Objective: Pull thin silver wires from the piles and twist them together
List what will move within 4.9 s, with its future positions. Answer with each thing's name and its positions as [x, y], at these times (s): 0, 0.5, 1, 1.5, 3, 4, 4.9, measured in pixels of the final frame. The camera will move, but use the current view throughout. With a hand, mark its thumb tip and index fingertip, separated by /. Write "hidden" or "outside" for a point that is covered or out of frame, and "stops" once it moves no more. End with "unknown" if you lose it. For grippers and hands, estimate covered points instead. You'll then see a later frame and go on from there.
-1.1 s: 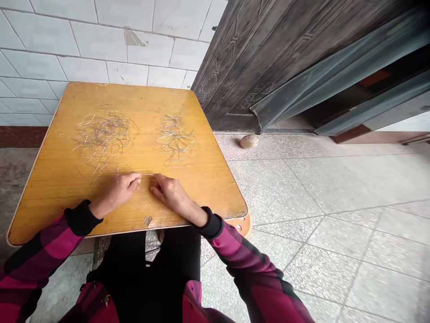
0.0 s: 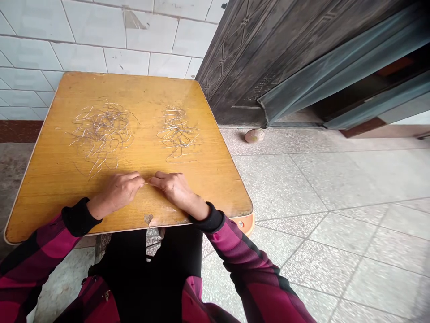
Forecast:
thin silver wire: [146, 182] [152, 179] [149, 185] [151, 180] [162, 178] [168, 179] [163, 180]
left hand: [140, 182]/[138, 189] [132, 176]/[134, 180] [137, 183]/[136, 192] [135, 181]/[135, 188] [155, 177]/[153, 179] stops
right hand: [155, 182]/[148, 184] [166, 176]/[162, 180] [159, 181]/[155, 187] [164, 179]/[161, 183] [169, 183]/[168, 186] [185, 187]/[180, 189] [173, 186]/[169, 188]

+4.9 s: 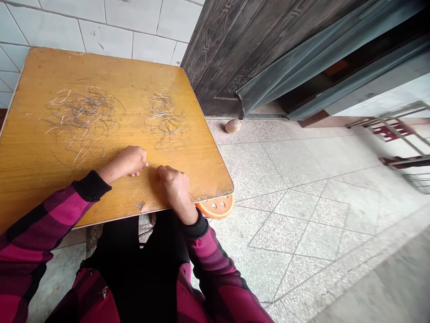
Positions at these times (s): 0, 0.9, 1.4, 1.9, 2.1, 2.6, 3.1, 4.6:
thin silver wire: [153, 168] [151, 175] [142, 179] [140, 173] [140, 173] [143, 174] [140, 179] [149, 182]
left hand: [146, 165]/[143, 169] [147, 165]/[143, 169] [149, 166]/[143, 170] [145, 166]/[143, 170] [144, 166]/[142, 169] [135, 168]/[130, 175] [138, 185]/[133, 192] [143, 187]/[139, 193]
right hand: [163, 173]/[159, 176] [167, 203]/[159, 204] [141, 201]/[138, 202] [131, 192]/[133, 194] [132, 193]/[128, 192] [140, 184]/[135, 183] [142, 184]/[137, 184] [150, 188]/[149, 187]

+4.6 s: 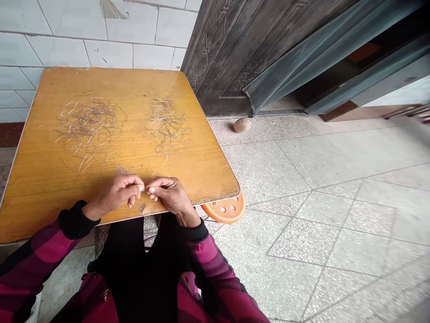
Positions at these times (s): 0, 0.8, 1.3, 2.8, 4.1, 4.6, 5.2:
left hand: [142, 189]/[139, 195] [134, 185]/[132, 192] [143, 192]/[139, 200] [150, 197]/[153, 173] [73, 167]/[76, 170] [77, 145]/[76, 136] [84, 148]/[85, 142]
right hand: [149, 189]/[148, 189] [176, 179]/[177, 182] [157, 169]/[158, 168] [153, 196]/[153, 170] [172, 178]/[172, 178] [161, 192]/[161, 195] [155, 182]/[157, 186]

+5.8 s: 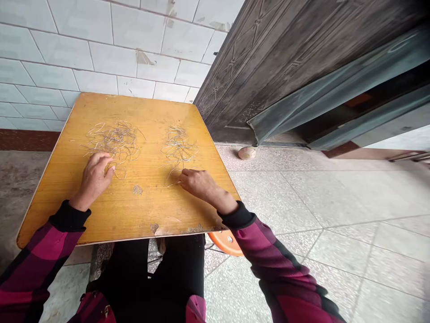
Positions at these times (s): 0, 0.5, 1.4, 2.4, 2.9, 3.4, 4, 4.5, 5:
thin silver wire: [173, 178] [171, 169] hidden hidden hidden hidden hidden hidden hidden
thin silver wire: hidden hidden hidden [132, 182] [123, 176] [132, 176] [141, 185] [148, 178] [147, 189]
left hand: [113, 167]/[115, 162] [114, 167]/[116, 164] [122, 180]/[122, 181] [128, 184]/[126, 188] [114, 168]/[109, 171] [113, 164]/[109, 161] [133, 173]/[132, 170] [148, 186]/[147, 188] [140, 185]/[147, 178]
right hand: [183, 180]/[184, 183] [172, 174]/[173, 174] [176, 160]/[172, 157] [144, 182]/[139, 177] [135, 188]/[130, 176] [144, 173]/[144, 159] [144, 191]/[139, 187] [156, 173]/[151, 172] [153, 185]/[150, 185]

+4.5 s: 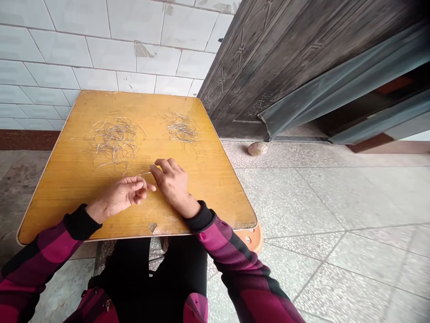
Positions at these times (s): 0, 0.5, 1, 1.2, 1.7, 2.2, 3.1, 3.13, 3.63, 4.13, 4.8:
thin silver wire: [144, 175] [144, 186] [147, 187] [146, 184] [148, 184] [149, 185] [165, 183] [165, 183] [160, 180] [162, 182] [162, 178]
left hand: [143, 184]/[143, 185] [137, 182]/[143, 176] [145, 190]/[143, 198] [140, 188]/[143, 185] [139, 187]/[144, 188] [135, 185]/[140, 191] [156, 179]/[159, 182] [156, 179]/[158, 183] [152, 179]/[154, 183] [151, 182]/[153, 187] [154, 176]/[154, 183]
right hand: [154, 170]/[150, 170] [151, 182]/[148, 183] [147, 188]/[144, 184] [150, 184]/[150, 185] [152, 183]/[151, 184] [154, 186]/[151, 188] [165, 180]/[162, 178] [165, 180]/[162, 177] [163, 181]/[159, 182] [169, 180]/[164, 187] [169, 178]/[165, 181]

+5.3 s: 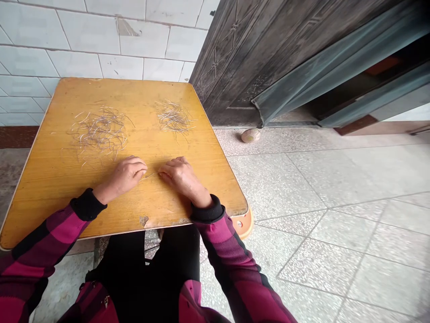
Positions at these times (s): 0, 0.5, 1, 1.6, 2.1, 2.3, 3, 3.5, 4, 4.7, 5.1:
thin silver wire: [153, 171] [158, 172] [159, 172] [158, 171] [154, 177] [155, 180] [155, 181] [155, 189] [154, 194] [156, 183] [148, 187]
left hand: [144, 168]/[147, 172] [143, 181]/[156, 180] [147, 179]/[161, 176] [153, 170]/[152, 174] [151, 167]/[150, 171] [150, 167]/[149, 171] [151, 168]/[150, 171] stops
right hand: [161, 171]/[161, 177] [163, 170]/[162, 175] [162, 170]/[164, 175] [161, 171]/[161, 174] [163, 184]/[161, 185] [162, 191]/[163, 199] [163, 195]/[160, 194] [164, 218]/[156, 208] [163, 257]/[149, 251] [160, 194]/[159, 195] [148, 212]/[145, 206]

